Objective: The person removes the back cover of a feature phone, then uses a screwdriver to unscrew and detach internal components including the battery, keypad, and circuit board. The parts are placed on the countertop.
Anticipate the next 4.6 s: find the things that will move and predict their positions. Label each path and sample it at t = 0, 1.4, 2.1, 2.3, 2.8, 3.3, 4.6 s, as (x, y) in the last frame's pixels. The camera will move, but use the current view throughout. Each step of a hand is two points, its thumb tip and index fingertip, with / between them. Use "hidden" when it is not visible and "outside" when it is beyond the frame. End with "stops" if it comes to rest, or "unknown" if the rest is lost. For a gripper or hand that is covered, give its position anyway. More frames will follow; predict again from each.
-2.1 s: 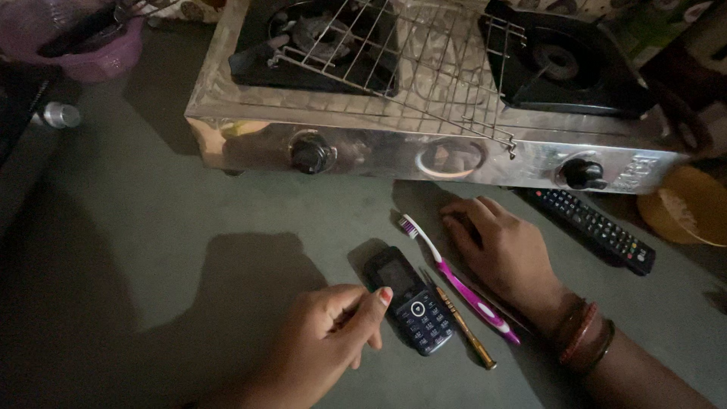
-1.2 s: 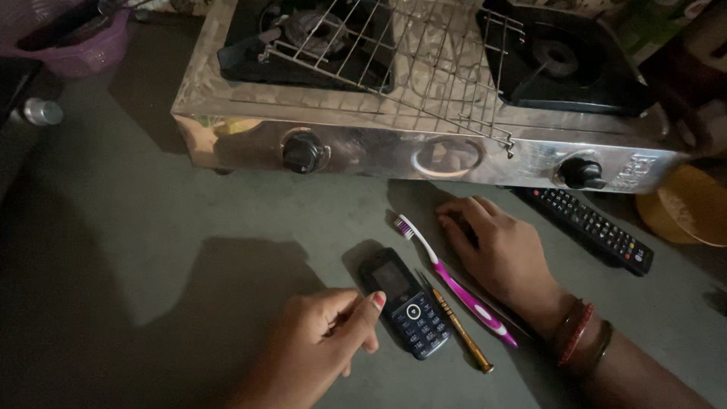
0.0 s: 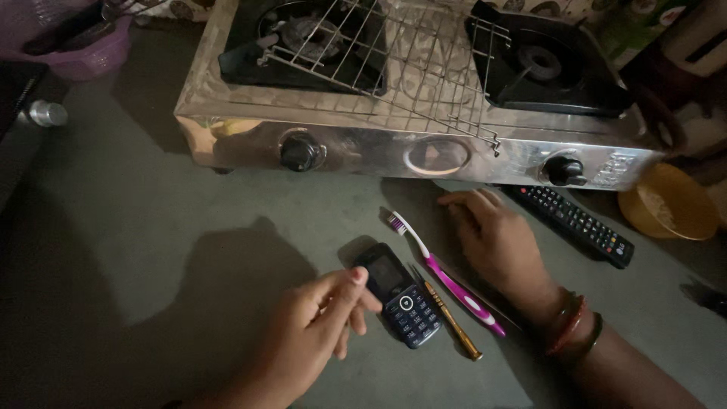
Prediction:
black feature phone: (399, 295) (410, 292) (416, 311) (417, 313) (414, 308) (387, 285) (396, 290)
dark blue phone back cover: hidden hidden hidden hidden (414, 305) (388, 282) (399, 285)
left hand: (357, 277)/(371, 317) (363, 287)/(370, 303) (394, 351)/(392, 299) (390, 352)/(389, 300) (378, 306)/(370, 255) (376, 313)/(353, 272) (380, 313)/(357, 236)
right hand: (452, 212)/(446, 198) (395, 328)/(417, 245) (417, 369)/(412, 267) (423, 367)/(400, 276) (447, 288)/(385, 311) (427, 260)/(387, 255) (423, 262)/(383, 263)

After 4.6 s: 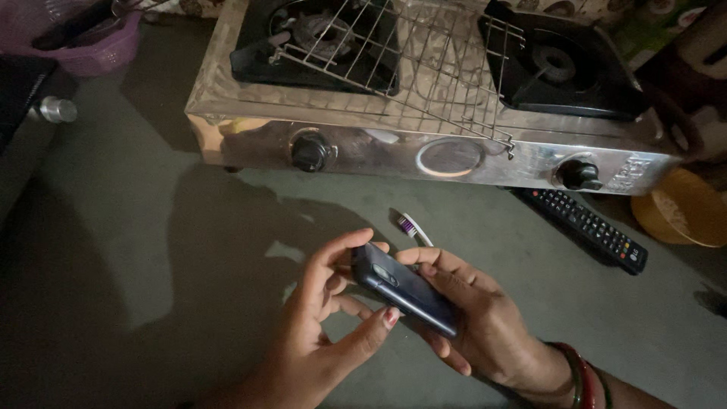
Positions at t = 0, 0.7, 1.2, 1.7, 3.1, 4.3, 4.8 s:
black feature phone: (404, 293) (389, 284) (387, 287) (382, 287) (379, 284) (386, 287) (397, 295)
dark blue phone back cover: (408, 287) (392, 279) (392, 283) (387, 284) (396, 279) (433, 254) (440, 247)
left hand: (388, 317)/(366, 238) (372, 296)/(352, 230) (402, 342)/(334, 223) (406, 349)/(339, 225) (388, 317)/(360, 229) (376, 299)/(360, 224) (376, 308)/(369, 231)
right hand: (432, 265)/(391, 265) (439, 259)/(382, 257) (425, 277)/(382, 254) (418, 278)/(381, 253) (411, 305)/(384, 264) (474, 251)/(413, 274) (480, 240)/(429, 274)

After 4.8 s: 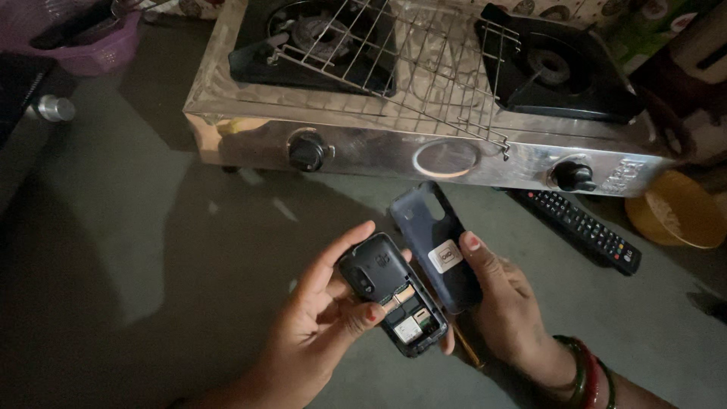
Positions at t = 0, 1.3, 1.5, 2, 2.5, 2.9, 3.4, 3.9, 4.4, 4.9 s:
black feature phone: (393, 294) (397, 301) (394, 300) (379, 293) (374, 307) (374, 317) (380, 297) (378, 298) (379, 303) (380, 305)
dark blue phone back cover: (436, 247) (461, 247) (461, 248) (458, 237) stops
small gold screwdriver: (467, 344) (467, 344) (467, 344) (467, 344) (438, 332) (423, 324) (487, 291) (472, 276) (458, 270) (453, 271)
pink and white toothbrush: (448, 278) (448, 278) (448, 278) (448, 278) (448, 278) (446, 261) (439, 246) stops
left hand: (372, 307)/(366, 231) (377, 314)/(371, 233) (375, 311)/(370, 236) (378, 299)/(365, 241) (365, 289)/(342, 254) (367, 294)/(366, 271) (372, 288)/(367, 253) (367, 293)/(355, 260) (368, 297)/(354, 266) (375, 296)/(355, 261)
right hand: (476, 240)/(425, 274) (464, 251)/(491, 255) (465, 252)/(489, 249) (466, 308)/(429, 280) (461, 320)/(434, 298) (470, 314)/(433, 287) (462, 290)/(468, 269) (458, 289)/(447, 263) (442, 296)/(437, 274) (435, 296)/(422, 275)

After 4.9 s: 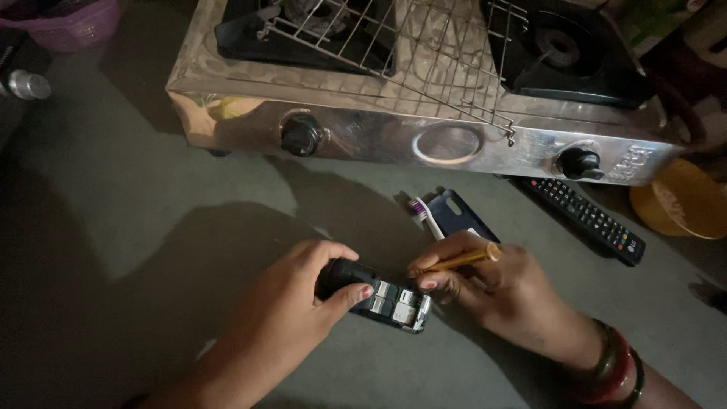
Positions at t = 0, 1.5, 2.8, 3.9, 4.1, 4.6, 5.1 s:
small gold screwdriver: (454, 262) (428, 251) (423, 257) (434, 266) (431, 260) stops
pink and white toothbrush: (437, 233) (447, 265) (395, 248) stops
left hand: (371, 286)/(350, 250) (374, 304)/(355, 265) (374, 304)/(356, 269) (376, 307)/(358, 264) (374, 304)/(359, 262) (375, 301)/(359, 263) (384, 319)/(363, 272)
right hand: (432, 287)/(420, 265) (409, 277)/(407, 264) (421, 278)/(403, 256) (421, 278)/(405, 276) (410, 283)/(413, 273) (418, 275)/(394, 249) (425, 269)/(409, 238)

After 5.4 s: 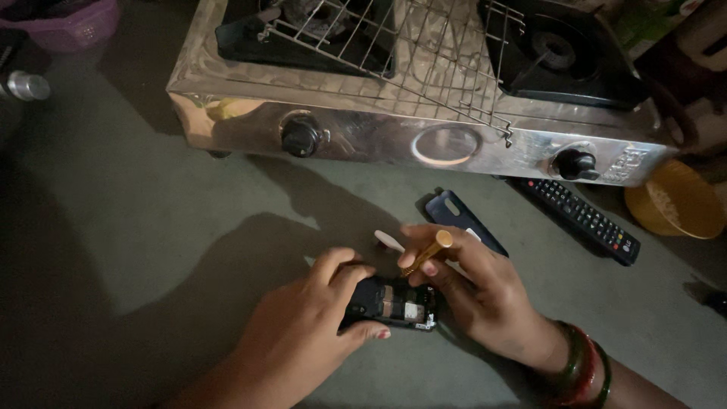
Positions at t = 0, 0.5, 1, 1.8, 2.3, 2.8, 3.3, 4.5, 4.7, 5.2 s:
black feature phone: (386, 303) (386, 304) (386, 302) (384, 291) (385, 286) (385, 304) (396, 266) (392, 269) stops
small gold screwdriver: (424, 257) (460, 225) (470, 218) (420, 250) (397, 240) stops
pink and white toothbrush: (396, 247) (396, 247) (396, 247) (423, 220) (418, 229) stops
left hand: (383, 339)/(363, 274) (382, 340)/(364, 276) (382, 337)/(365, 279) (366, 277)/(381, 295) (367, 266)/(382, 294) (371, 273)/(391, 279) (353, 297)/(376, 223) (374, 297)/(355, 203) (372, 302)/(350, 204) (367, 310)/(354, 210)
right hand: (426, 267)/(410, 238) (470, 235)/(465, 195) (474, 225)/(474, 184) (425, 269)/(406, 222) (422, 270)/(424, 239) (413, 315)/(384, 262) (444, 300)/(417, 247) (426, 311)/(398, 249) (424, 311)/(396, 244) (419, 315)/(397, 246)

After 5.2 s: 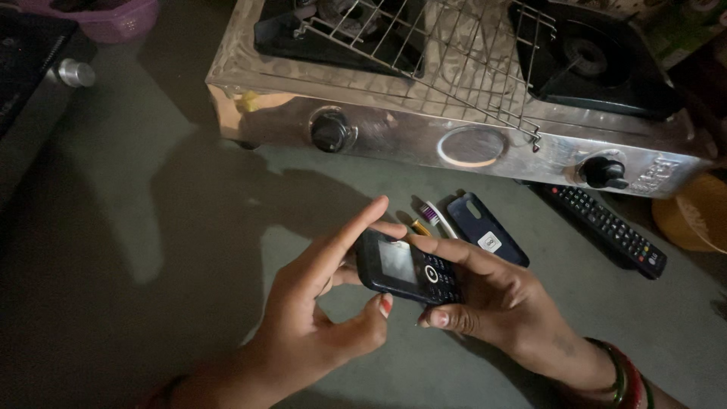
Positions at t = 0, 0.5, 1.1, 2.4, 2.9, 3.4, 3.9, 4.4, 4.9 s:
black feature phone: (411, 268) (405, 265) (434, 258) (433, 277) (433, 274) (425, 295) (430, 283) (429, 279) (424, 279)
left hand: (388, 306)/(380, 206) (391, 289)/(383, 209) (389, 299)/(409, 246) (403, 317)/(399, 220) (404, 314)/(401, 218) (383, 298)/(402, 227) (405, 331)/(401, 223) (404, 328)/(392, 220) (407, 323)/(395, 220)
right hand: (438, 315)/(417, 245) (440, 304)/(408, 252) (477, 234)/(432, 247) (462, 245)/(436, 270) (463, 239)/(444, 268) (457, 256)/(433, 271) (468, 253)/(436, 269) (463, 253)/(435, 277) (458, 253)/(436, 280)

